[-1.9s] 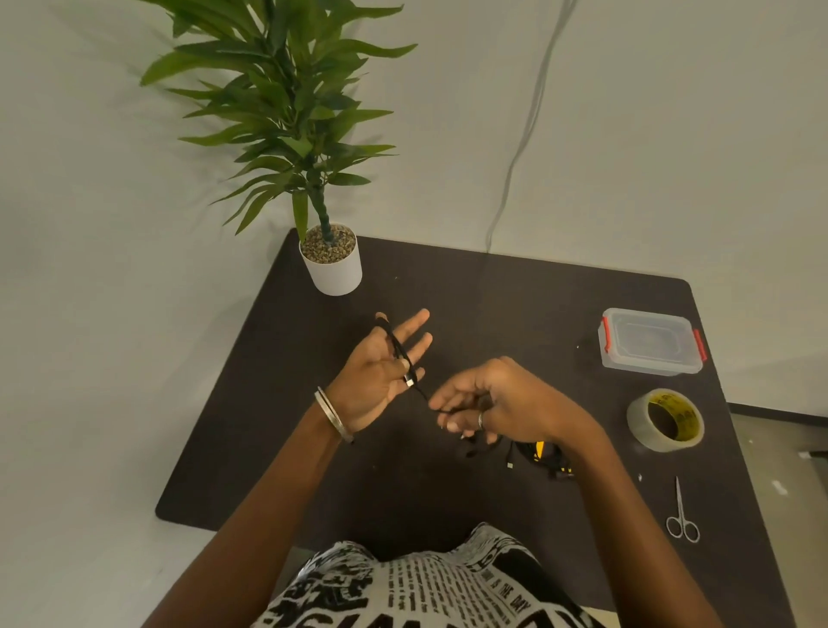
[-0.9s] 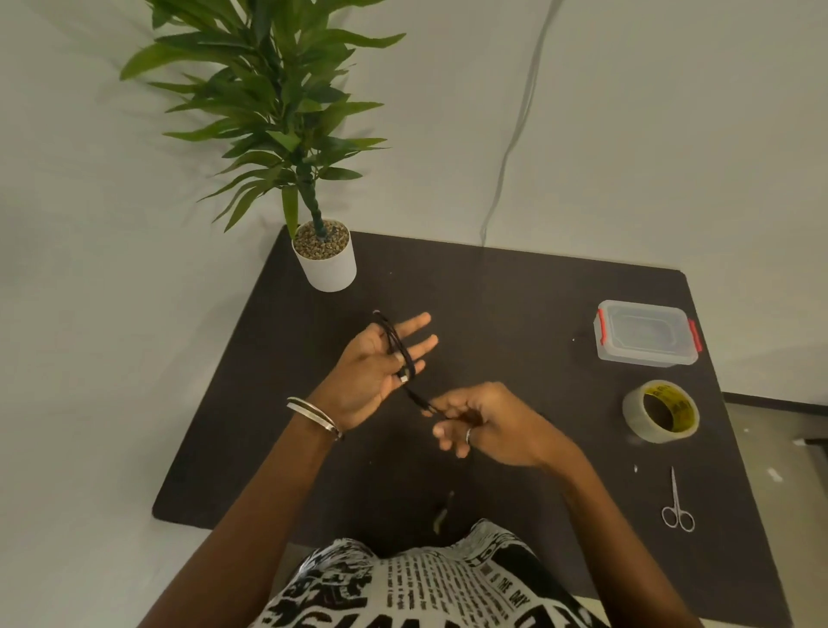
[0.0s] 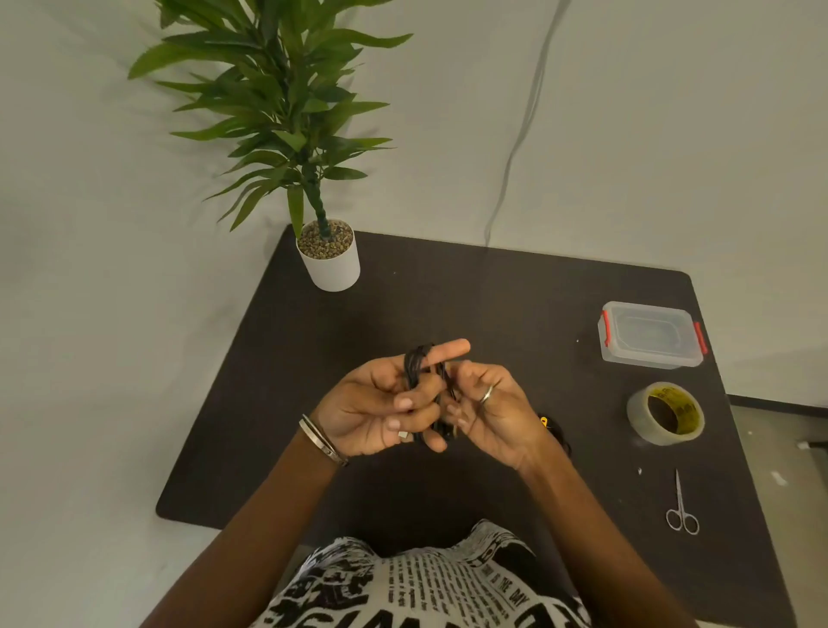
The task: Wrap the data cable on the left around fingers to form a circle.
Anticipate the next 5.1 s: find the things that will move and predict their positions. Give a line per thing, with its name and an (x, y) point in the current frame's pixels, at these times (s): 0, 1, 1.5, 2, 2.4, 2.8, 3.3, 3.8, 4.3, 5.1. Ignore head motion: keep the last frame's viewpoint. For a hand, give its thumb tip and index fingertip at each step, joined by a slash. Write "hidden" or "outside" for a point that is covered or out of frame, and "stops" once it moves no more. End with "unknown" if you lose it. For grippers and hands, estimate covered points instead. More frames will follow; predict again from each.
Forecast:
black data cable: (427, 382) (447, 385) (450, 363) (452, 359) (456, 356) (460, 362) (463, 362) (456, 355) (449, 349) (432, 437)
left hand: (437, 408)/(475, 354) (447, 362)/(453, 357) (447, 341)/(453, 332) (447, 332)/(451, 321) (449, 331)/(450, 320) (448, 333)/(457, 326) (457, 336)/(461, 326) (443, 331)/(450, 324) (435, 327)/(440, 321) (417, 433)/(422, 409)
right hand: (445, 370)/(412, 380) (452, 368)/(447, 370) (475, 357)/(465, 343) (471, 353)/(447, 333) (477, 346)/(463, 321) (464, 358)/(454, 347) (480, 335)/(473, 326) (494, 328)/(482, 330) (460, 348)/(460, 329) (453, 443)/(458, 435)

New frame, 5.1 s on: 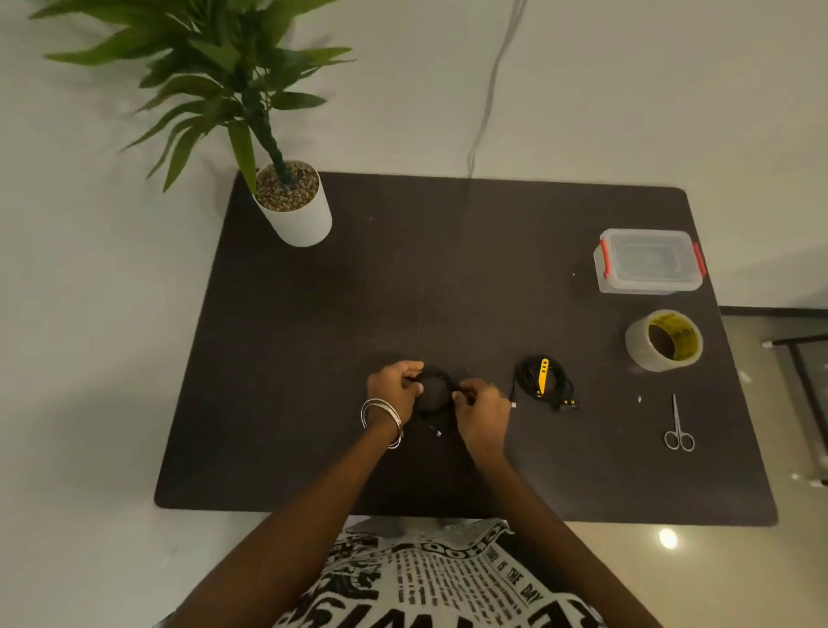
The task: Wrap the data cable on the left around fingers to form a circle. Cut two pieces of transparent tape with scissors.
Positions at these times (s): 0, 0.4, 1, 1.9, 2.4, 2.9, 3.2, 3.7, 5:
roll of transparent tape: (664, 341) (664, 341) (664, 341) (658, 361) (649, 376) (640, 380) (642, 380) (644, 380) (636, 366)
left hand: (418, 390)/(420, 365) (414, 374)/(414, 365) (477, 332)/(488, 325) (655, 348)/(648, 330) (626, 356)/(623, 360) (628, 373)/(614, 366) (613, 354)/(618, 368) (626, 372)/(619, 367) (622, 362)/(625, 355)
right hand: (455, 395)/(459, 386) (477, 390)/(473, 385) (604, 362)/(599, 352) (671, 357)/(660, 347) (651, 377)/(650, 365) (644, 377)/(637, 370) (645, 378)/(638, 371) (644, 373)/(638, 372) (634, 368)/(628, 360)

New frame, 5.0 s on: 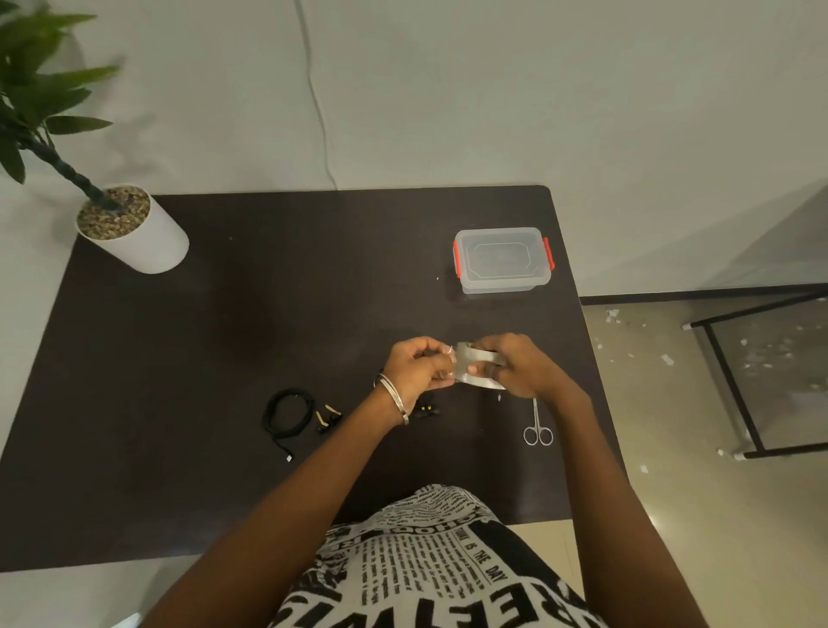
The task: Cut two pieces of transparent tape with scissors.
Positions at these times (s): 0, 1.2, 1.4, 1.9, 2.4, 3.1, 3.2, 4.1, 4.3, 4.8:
roll of transparent tape: (480, 366) (465, 367) (466, 366) (465, 371) (480, 362) (483, 364) (485, 365) (498, 367) stops
left hand: (453, 364)/(454, 357) (410, 359)/(410, 343) (429, 350)/(429, 345) (416, 345)/(423, 336) (454, 352)/(448, 354) (438, 332)/(448, 352) (451, 336)/(450, 356) (458, 357)/(455, 361) (461, 357)/(460, 359) (459, 354)/(459, 356)
right hand: (472, 369)/(470, 361) (455, 379)/(456, 342) (458, 378)/(456, 341) (454, 379)/(454, 342) (473, 381)/(466, 342) (478, 384)/(469, 345) (481, 385)/(469, 348) (503, 383)/(510, 344) (546, 404)/(560, 408) (525, 432)/(545, 435)

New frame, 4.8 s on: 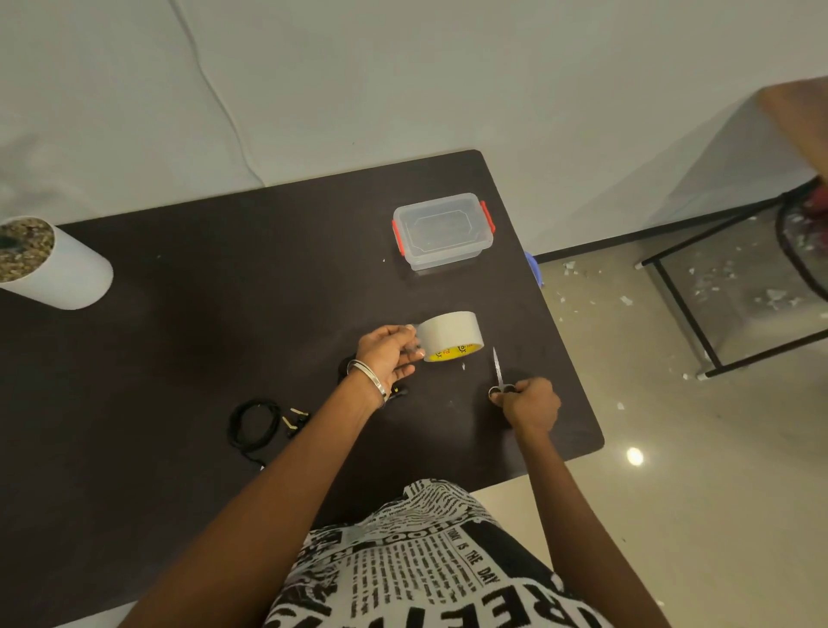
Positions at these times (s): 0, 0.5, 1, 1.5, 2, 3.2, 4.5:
roll of transparent tape: (450, 337) (452, 337) (449, 341) (450, 357) (467, 354) stops
small metal scissors: (501, 382) (507, 384) (452, 340) (448, 340) (460, 352) (446, 386) (449, 378)
left hand: (412, 330)/(413, 332) (408, 331)/(408, 334) (409, 336)/(410, 338) (393, 346)/(399, 346) (424, 335)/(428, 337) (422, 340)/(425, 339) (439, 357)/(438, 336)
right hand: (493, 393)/(511, 392) (515, 407)/(522, 396) (440, 352)/(452, 318) (460, 356)/(446, 332) (447, 373)/(469, 347) (430, 385)/(437, 425) (442, 386)/(444, 427)

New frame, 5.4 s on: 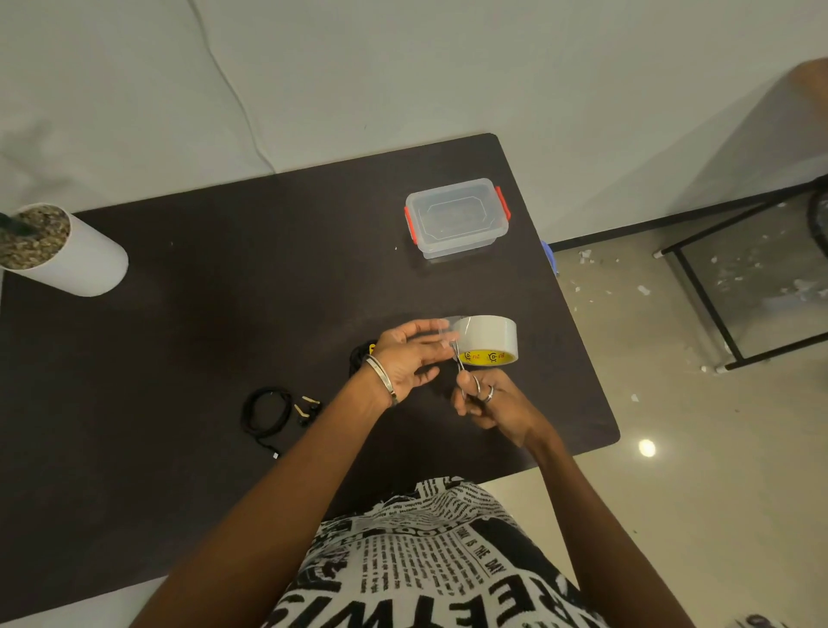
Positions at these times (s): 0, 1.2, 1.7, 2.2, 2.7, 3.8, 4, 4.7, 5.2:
small metal scissors: (462, 368) (461, 370) (464, 365) (465, 355) (459, 375) (495, 335) (500, 335) (552, 384) (486, 400)
small piece of transparent tape: hidden hidden hidden hidden hidden (431, 333) (434, 340) (411, 339) (391, 357)
left hand: (453, 349)/(451, 326) (453, 349)/(453, 327) (456, 350)/(456, 329) (455, 355)/(457, 333) (447, 331)/(448, 332) (429, 333)/(431, 329) (437, 345)/(433, 335) (409, 340)/(412, 333) (387, 345)/(393, 346)
right hand: (454, 373)/(458, 411) (451, 372)/(460, 407) (452, 366)/(461, 401) (454, 355)/(462, 392) (457, 384)/(463, 423) (484, 360)/(495, 326) (487, 360)/(504, 327) (528, 402)/(556, 411) (494, 422)/(501, 410)

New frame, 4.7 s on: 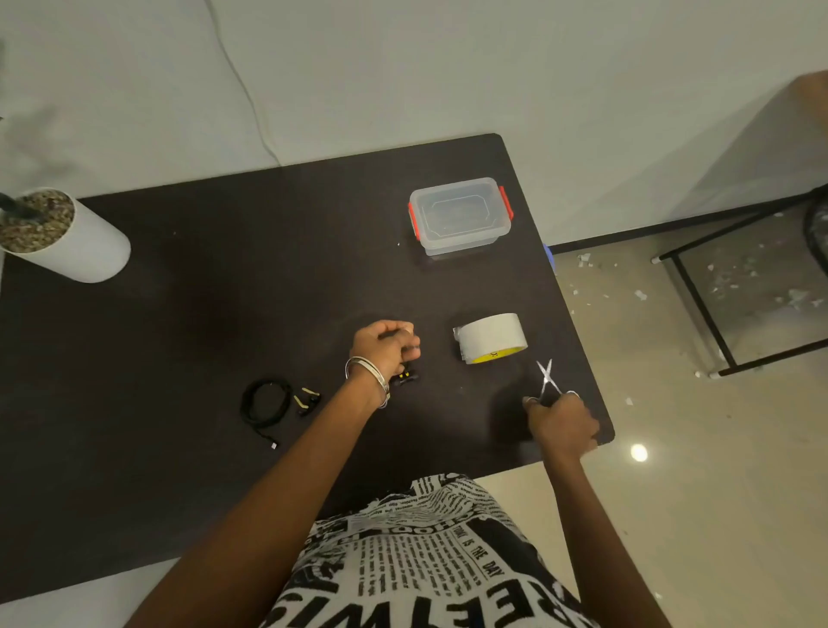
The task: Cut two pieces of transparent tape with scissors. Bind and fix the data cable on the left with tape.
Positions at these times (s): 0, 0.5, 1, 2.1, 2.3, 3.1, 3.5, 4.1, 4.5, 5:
black data cable: (267, 404) (267, 404) (267, 404) (273, 402) (269, 406) (275, 401) (264, 396) (262, 363) (274, 369) (296, 378)
small metal scissors: (550, 383) (484, 398) stops
small piece of transparent tape: (413, 334) (393, 352) (331, 359) (279, 363) (279, 365) (278, 370) (266, 363) (251, 324) (271, 337) (283, 338)
left hand: (410, 335)/(413, 328) (389, 340)/(395, 341) (325, 343)/(335, 343) (254, 390)/(253, 378) (248, 391)/(251, 388) (258, 391)/(259, 378) (247, 378)/(252, 366) (248, 344)/(253, 324) (263, 352)/(270, 334) (279, 356)/(280, 351)
right hand: (526, 401)/(553, 410) (492, 419)/(499, 408) (325, 358)/(327, 356) (278, 366)/(274, 366) (279, 371)/(275, 364) (279, 374)/(273, 369) (266, 371)/(261, 361) (248, 340)/(239, 318) (265, 352)/(273, 305) (288, 355)/(302, 311)

